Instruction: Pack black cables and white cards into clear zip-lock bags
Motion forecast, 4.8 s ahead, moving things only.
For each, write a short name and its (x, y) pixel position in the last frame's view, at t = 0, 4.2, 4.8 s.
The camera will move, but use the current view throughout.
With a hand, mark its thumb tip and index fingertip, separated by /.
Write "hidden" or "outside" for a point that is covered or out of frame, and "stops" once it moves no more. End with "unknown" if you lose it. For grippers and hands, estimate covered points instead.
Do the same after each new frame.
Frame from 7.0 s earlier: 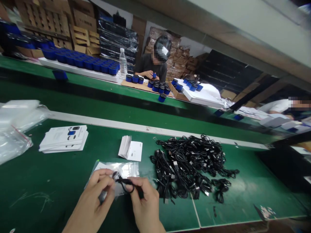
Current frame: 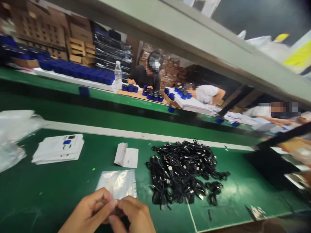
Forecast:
clear zip-lock bag: (111, 194) (113, 205) (102, 183)
right hand: (110, 220)/(107, 214) (120, 204)/(115, 214) (125, 150)/(127, 151)

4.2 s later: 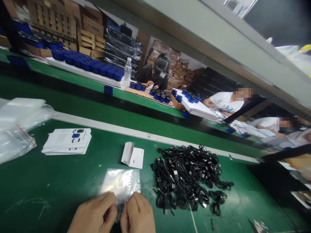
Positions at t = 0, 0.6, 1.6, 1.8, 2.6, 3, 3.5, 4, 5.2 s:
clear zip-lock bag: (120, 206) (109, 181) (100, 165) (108, 166) (111, 180) (111, 180) (109, 181) (113, 184) (120, 212)
white printed card: hidden (130, 155) (110, 203) (117, 202) (110, 181) (109, 180) (107, 182) (110, 190) (118, 216)
coiled black cable: hidden hidden hidden hidden hidden hidden (174, 154) (134, 186) (121, 212)
right hand: (127, 205)/(121, 215) (132, 150)/(134, 151) (112, 206)/(108, 210) (122, 204)/(115, 211) (132, 196)/(129, 192) (170, 160)/(169, 164) (175, 159)/(174, 152) (142, 184)/(143, 189) (135, 205)/(131, 210)

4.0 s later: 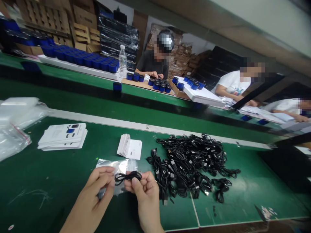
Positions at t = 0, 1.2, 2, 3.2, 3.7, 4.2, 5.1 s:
clear zip-lock bag: (107, 176) (111, 202) (114, 195) (106, 216) hidden hidden hidden
white printed card: (104, 181) (109, 207) (113, 202) (105, 223) hidden hidden hidden
coiled black cable: (128, 177) (112, 203) (113, 197) (107, 214) hidden hidden hidden
clear zip-lock bag: hidden hidden hidden hidden (118, 177) (116, 182) (109, 195)
left hand: (114, 180)/(115, 183) (118, 184)/(119, 190) (109, 180)/(107, 187) (110, 192)/(110, 200) unknown
right hand: (135, 175)/(138, 179) (126, 196)/(121, 201) (128, 186)/(127, 180) (113, 195)/(111, 208) (131, 172)/(137, 171) (139, 173)/(134, 178) (127, 182)/(122, 188)

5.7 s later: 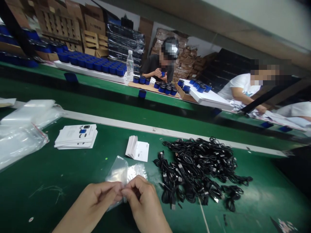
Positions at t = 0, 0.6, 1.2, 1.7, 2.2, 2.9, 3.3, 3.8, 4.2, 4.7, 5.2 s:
clear zip-lock bag: (117, 179) (123, 180) (114, 183) (113, 184) (112, 180) (105, 180) (102, 180) (111, 178) (112, 174) (104, 161) (114, 165)
white printed card: hidden hidden hidden hidden hidden hidden hidden (136, 148) (140, 150) (112, 193) (124, 181)
left hand: (124, 186)/(130, 188) (128, 196)/(129, 202) (127, 187)/(125, 195) (128, 187)/(131, 193) (126, 188)/(121, 200) (117, 188)/(113, 204) (111, 191)/(107, 207) (106, 182)/(99, 196) (107, 173)/(102, 190) (97, 165)/(95, 182) (118, 183)/(114, 194)
right hand: (126, 190)/(124, 197) (128, 194)/(123, 201) (127, 202)/(120, 192) (130, 194)/(120, 192) (131, 192)/(126, 200) (124, 193)/(121, 204) (121, 194)/(120, 207) (133, 143)/(138, 143) (142, 147)/(144, 158) (113, 196)/(119, 185) (130, 190)/(125, 198)

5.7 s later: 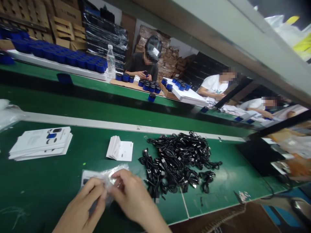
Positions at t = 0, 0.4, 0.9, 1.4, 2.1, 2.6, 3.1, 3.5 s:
clear zip-lock bag: (95, 183) (93, 178) (93, 178) (93, 178) (92, 181) (103, 175) (100, 173) (99, 198)
white printed card: (93, 181) (91, 178) (91, 178) (91, 178) (91, 181) (102, 173) (98, 169) (96, 198)
coiled black cable: hidden (153, 160) (154, 160) (150, 162) (109, 194) (108, 186) (101, 179) (101, 201)
left hand: (105, 194)/(106, 198) (107, 183)/(102, 197) (108, 182)/(104, 195) (107, 183)/(104, 195) (98, 185)/(98, 192) (105, 189)/(106, 191) unknown
right hand: (118, 185)/(115, 178) (146, 166)/(155, 164) (160, 163)/(161, 166) (145, 164)/(147, 167) (114, 191)/(109, 194) (110, 197)/(102, 188) (108, 192)/(113, 179) (116, 189)/(111, 198)

